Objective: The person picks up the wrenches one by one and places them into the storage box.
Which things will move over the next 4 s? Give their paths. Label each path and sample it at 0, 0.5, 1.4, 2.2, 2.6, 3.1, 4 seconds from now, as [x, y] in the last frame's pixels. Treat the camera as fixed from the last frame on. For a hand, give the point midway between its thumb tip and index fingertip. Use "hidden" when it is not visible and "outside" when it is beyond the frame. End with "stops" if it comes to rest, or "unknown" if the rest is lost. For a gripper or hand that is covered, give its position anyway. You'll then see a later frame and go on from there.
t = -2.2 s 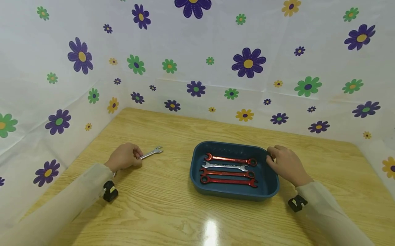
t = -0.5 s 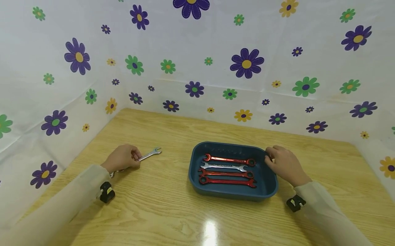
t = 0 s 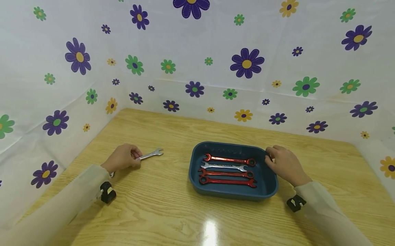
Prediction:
larger silver open-end wrench: [141, 159] [142, 156] [150, 150] [167, 143] [180, 143] [201, 147] [233, 168]
left hand: [137, 158] [139, 156] [146, 150] [162, 145] [174, 145] [192, 148] [222, 167]

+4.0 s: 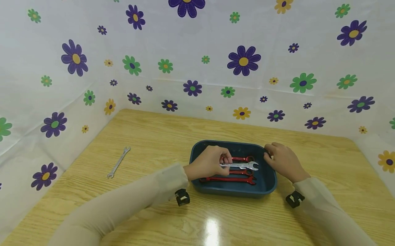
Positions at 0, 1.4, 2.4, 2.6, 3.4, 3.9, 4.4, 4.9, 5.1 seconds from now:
larger silver open-end wrench: [232, 165] [240, 175] [236, 181] [234, 184] [233, 188] stops
left hand: [221, 165] [230, 173] [228, 179] [225, 181] [224, 183] [224, 183] [228, 175] [229, 157] [223, 144]

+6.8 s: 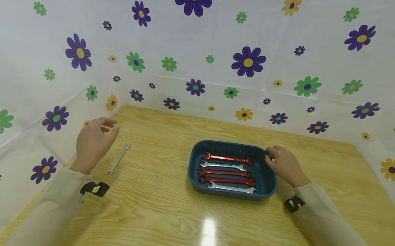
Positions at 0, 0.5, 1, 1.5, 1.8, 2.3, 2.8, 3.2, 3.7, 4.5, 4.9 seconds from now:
smaller silver open-end wrench: [119, 159] [119, 159] [119, 159] [120, 158] [119, 157] [119, 157] [119, 158] [119, 158] [119, 157] [121, 149] [130, 140]
left hand: [115, 125] [119, 141] [122, 150] [121, 154] [120, 154] [120, 155] [120, 155] [120, 156] [120, 157] [122, 149] [130, 141]

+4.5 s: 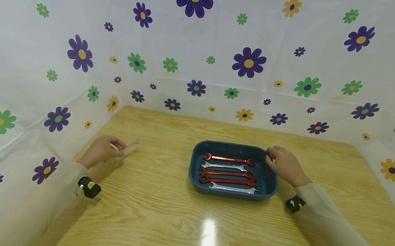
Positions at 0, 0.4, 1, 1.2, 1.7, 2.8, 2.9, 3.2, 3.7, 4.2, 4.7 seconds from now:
smaller silver open-end wrench: [123, 150] [133, 140] [160, 135] [170, 134] [196, 136] [238, 153] [240, 155] [240, 162] [237, 167] [235, 171] [233, 172]
left hand: [123, 149] [131, 141] [156, 137] [165, 136] [189, 138] [228, 153] [230, 155] [232, 161] [229, 166] [227, 168] [225, 169]

